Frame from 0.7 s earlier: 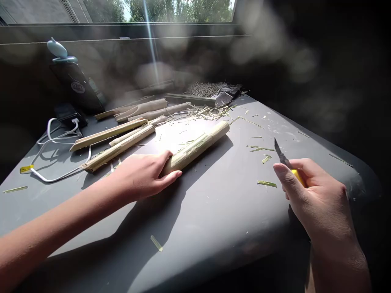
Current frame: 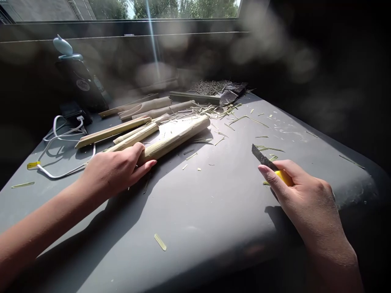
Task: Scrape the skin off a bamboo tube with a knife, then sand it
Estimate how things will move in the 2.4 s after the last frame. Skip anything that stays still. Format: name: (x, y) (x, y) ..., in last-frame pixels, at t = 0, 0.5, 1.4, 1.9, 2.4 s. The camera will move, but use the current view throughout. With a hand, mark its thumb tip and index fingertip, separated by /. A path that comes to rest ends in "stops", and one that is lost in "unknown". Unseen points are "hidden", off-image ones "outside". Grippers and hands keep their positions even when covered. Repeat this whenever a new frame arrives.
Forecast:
partly scraped green bamboo tube: (173, 140) (168, 141) (186, 144) (164, 130) (162, 193)
yellow utility knife: (274, 169) (272, 169) (267, 145) (271, 136) (223, 151)
left hand: (152, 162)/(136, 159) (155, 171)/(143, 155) (205, 111)/(200, 109) (145, 64)/(157, 76) (140, 251)/(150, 233)
right hand: (261, 171)/(269, 174) (260, 171)/(269, 174) (260, 149)/(263, 163) (274, 135)/(265, 152) (219, 152)/(228, 165)

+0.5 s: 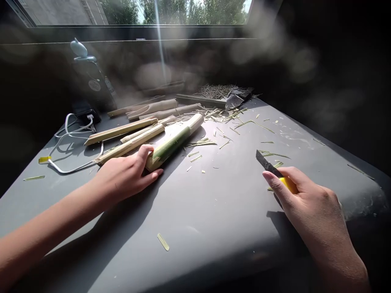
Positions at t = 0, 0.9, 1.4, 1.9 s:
partly scraped green bamboo tube: (174, 142) (191, 146) (170, 131) (167, 193)
yellow utility knife: (278, 175) (274, 151) (279, 141) (229, 154)
left hand: (160, 171)/(149, 154) (212, 114)/(207, 112) (157, 67)/(167, 79) (145, 249)/(155, 232)
right hand: (266, 176)/(274, 180) (267, 154)/(269, 168) (282, 141)/(271, 157) (225, 155)/(234, 169)

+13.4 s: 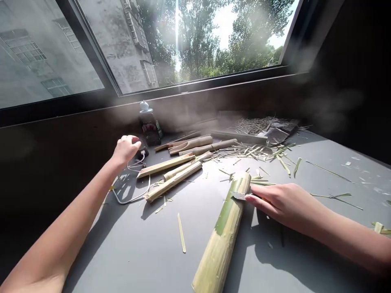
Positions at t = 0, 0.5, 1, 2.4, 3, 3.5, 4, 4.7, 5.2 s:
partly scraped green bamboo tube: (226, 228) (226, 228) (226, 228) (226, 228) (226, 228) (200, 199) (205, 215) (200, 210) (216, 214)
yellow utility knife: (250, 198) (258, 201) (259, 201) (259, 202) (257, 199) (264, 193) (259, 187) (240, 183) (239, 222)
left hand: (140, 143)/(140, 141) (154, 138)/(146, 138) (156, 141)/(145, 138) (150, 137)/(146, 138) unknown
right hand: (247, 198)/(264, 205) (254, 201)/(273, 209) (255, 201)/(275, 210) (256, 202)/(277, 212) (253, 203)/(272, 211) (257, 197)/(267, 199) (254, 192)/(261, 195) (233, 187)/(248, 192) (234, 224)/(257, 230)

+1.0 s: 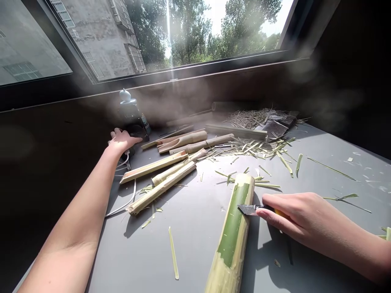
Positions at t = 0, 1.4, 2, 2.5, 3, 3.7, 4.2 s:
partly scraped green bamboo tube: (234, 230) (234, 230) (234, 230) (194, 208) (200, 229) (194, 220) (212, 220)
yellow utility knife: (261, 210) (262, 211) (260, 209) (267, 200) (262, 193) (239, 188) (241, 239)
left hand: (141, 139)/(129, 135) (135, 134)/(130, 135) unknown
right hand: (258, 211)/(280, 219) (259, 213)/(283, 222) (257, 216)/(277, 222) (261, 207)/(270, 206) (258, 202)/(263, 202) (232, 195)/(248, 197) (236, 246)/(262, 248)

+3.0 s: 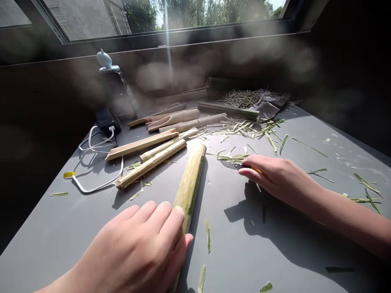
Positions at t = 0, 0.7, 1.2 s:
partly scraped green bamboo tube: (186, 199) (182, 193) (199, 194)
yellow utility knife: (246, 167) (225, 163) (223, 205)
left hand: (178, 234)/(173, 233) (180, 274)/(186, 279) outside/(207, 285)
right hand: (241, 173)/(246, 175) (218, 168)/(233, 172) (217, 210)/(240, 211)

